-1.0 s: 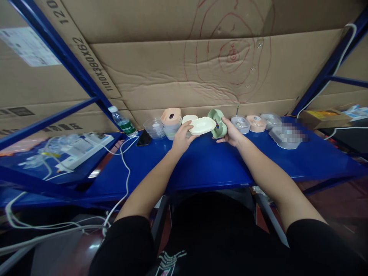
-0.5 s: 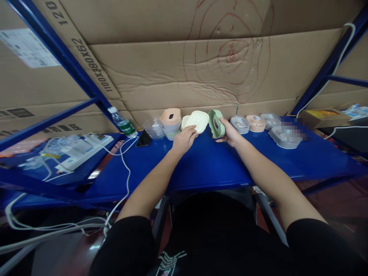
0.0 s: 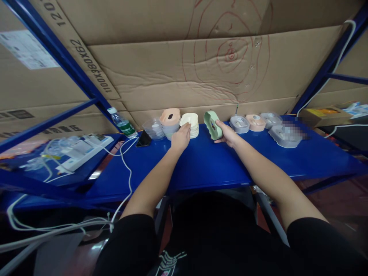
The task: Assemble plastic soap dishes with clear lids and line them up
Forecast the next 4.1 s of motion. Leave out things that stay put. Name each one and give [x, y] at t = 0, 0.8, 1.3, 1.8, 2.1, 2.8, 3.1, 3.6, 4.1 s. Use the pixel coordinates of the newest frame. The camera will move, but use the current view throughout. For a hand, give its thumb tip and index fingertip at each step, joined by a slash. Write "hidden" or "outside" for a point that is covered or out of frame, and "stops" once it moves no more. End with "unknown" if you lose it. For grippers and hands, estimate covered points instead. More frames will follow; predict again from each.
green soap dish base: [213, 125] [205, 124] [170, 105] [169, 113] stops
clear lid with round white sticker: [239, 121] [239, 121] [239, 121] [235, 119] [230, 124] [229, 127] [224, 115] [211, 133] [134, 107]
pale gray soap dish base: [240, 127] [240, 127] [240, 127] [234, 124] [230, 130] stops
left hand: [189, 130]/[191, 125] [208, 142]/[207, 139] [174, 123]/[169, 121] [170, 121]/[163, 114] [173, 122]/[163, 111] [179, 124]/[167, 112] [200, 136]/[199, 125] [207, 147]/[205, 137] [141, 115]/[139, 114]
right hand: [215, 119]/[210, 127] [209, 123]/[202, 126] [220, 124]/[224, 112] [229, 128]/[235, 122] [225, 129]/[233, 121] [228, 122]/[230, 117] [236, 104]/[225, 110] [224, 110]/[212, 126] [228, 127]/[234, 124]

